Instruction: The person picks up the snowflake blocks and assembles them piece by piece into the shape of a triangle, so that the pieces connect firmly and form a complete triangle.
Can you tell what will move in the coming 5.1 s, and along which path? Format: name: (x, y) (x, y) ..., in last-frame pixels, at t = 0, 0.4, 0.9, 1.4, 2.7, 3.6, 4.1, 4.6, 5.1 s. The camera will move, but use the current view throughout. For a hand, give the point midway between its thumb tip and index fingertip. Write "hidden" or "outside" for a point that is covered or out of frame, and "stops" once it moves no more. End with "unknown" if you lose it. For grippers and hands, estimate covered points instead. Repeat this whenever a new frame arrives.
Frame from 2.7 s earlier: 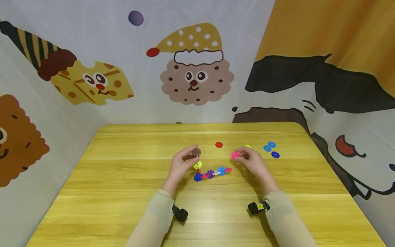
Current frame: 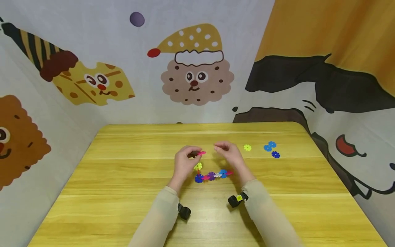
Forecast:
red snowflake block: (220, 144) (220, 144) (220, 144) (220, 147) (220, 154) (211, 153) stops
left hand: (203, 153) (204, 154) (204, 153) (204, 153) (204, 154) (207, 155) (209, 153) (214, 154) (215, 155)
right hand: (216, 147) (224, 147) (222, 145) (221, 148) (221, 157) (213, 154) (214, 153) (216, 153) (230, 149)

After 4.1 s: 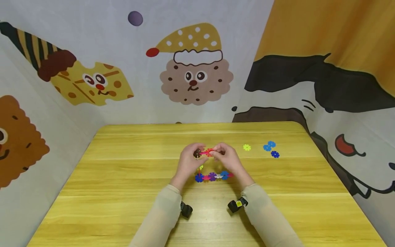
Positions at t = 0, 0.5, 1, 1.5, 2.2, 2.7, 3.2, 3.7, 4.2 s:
yellow snowflake block: (247, 148) (247, 148) (247, 148) (247, 148) (247, 148) (245, 152) (234, 155) (223, 155) (220, 155)
right hand: (213, 153) (215, 153) (230, 149) (252, 147) (250, 147) (248, 151) (237, 156) (227, 156) (225, 157)

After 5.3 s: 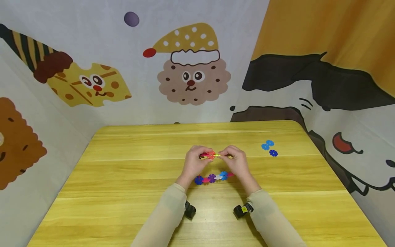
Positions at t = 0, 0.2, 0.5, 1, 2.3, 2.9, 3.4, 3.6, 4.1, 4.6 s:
red snowflake block: (210, 155) (209, 155) (209, 154) (208, 152) (203, 154) stops
dark blue snowflake block: (273, 153) (273, 153) (273, 153) (273, 153) (273, 153) (273, 153) (273, 153) (273, 153) (274, 154) (261, 156)
right hand: (221, 156) (220, 156) (219, 155) (218, 154) (239, 151) (276, 153) (278, 153) (277, 153) (278, 154) (264, 155)

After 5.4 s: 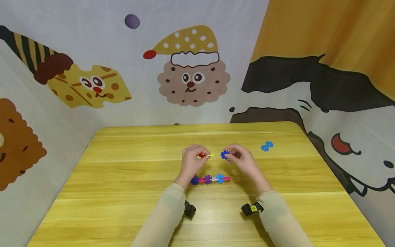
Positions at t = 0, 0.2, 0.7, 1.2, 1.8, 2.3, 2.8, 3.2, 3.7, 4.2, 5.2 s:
multicolored snowflake block assembly: (196, 180) (196, 180) (196, 181) (195, 180) (194, 181) (195, 182) (194, 182) (193, 184) (193, 186) (196, 189) (200, 190)
yellow snowflake block: (210, 155) (210, 156) (211, 156) (208, 154) (207, 154) (207, 154) (207, 154) (204, 154) (200, 154) stops
dark blue snowflake block: (225, 155) (220, 155) (218, 155) (214, 153) (213, 153) (212, 153) (212, 154) (209, 152) (205, 152) stops
light blue snowflake block: (265, 148) (265, 148) (265, 148) (265, 148) (265, 148) (265, 148) (265, 148) (265, 148) (265, 150) (264, 152) (226, 152)
right hand: (227, 153) (222, 153) (220, 153) (217, 151) (218, 150) (235, 149) (267, 148) (268, 148) (267, 151) (265, 152) (228, 152)

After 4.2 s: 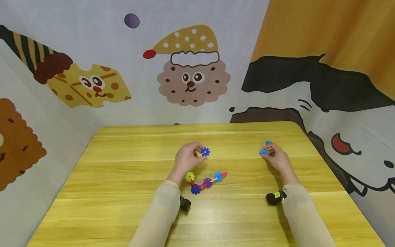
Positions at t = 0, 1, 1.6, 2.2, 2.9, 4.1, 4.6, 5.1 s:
light blue snowflake block: (264, 152) (226, 152) (215, 150) (213, 151) stops
right hand: (265, 152) (228, 151) (217, 150) (215, 150) (216, 152) (253, 146) (272, 146) (273, 145)

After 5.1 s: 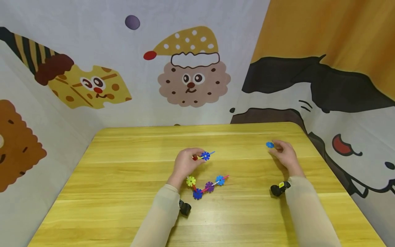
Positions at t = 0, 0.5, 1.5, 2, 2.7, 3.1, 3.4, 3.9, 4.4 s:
light blue snowflake block: (270, 145) (268, 146) (250, 157) (230, 155) (221, 153) (220, 153) (220, 153) (218, 153) (214, 148)
right hand: (274, 146) (271, 146) (251, 155) (231, 152) (220, 150) (220, 150) (219, 149) (222, 151) (229, 167)

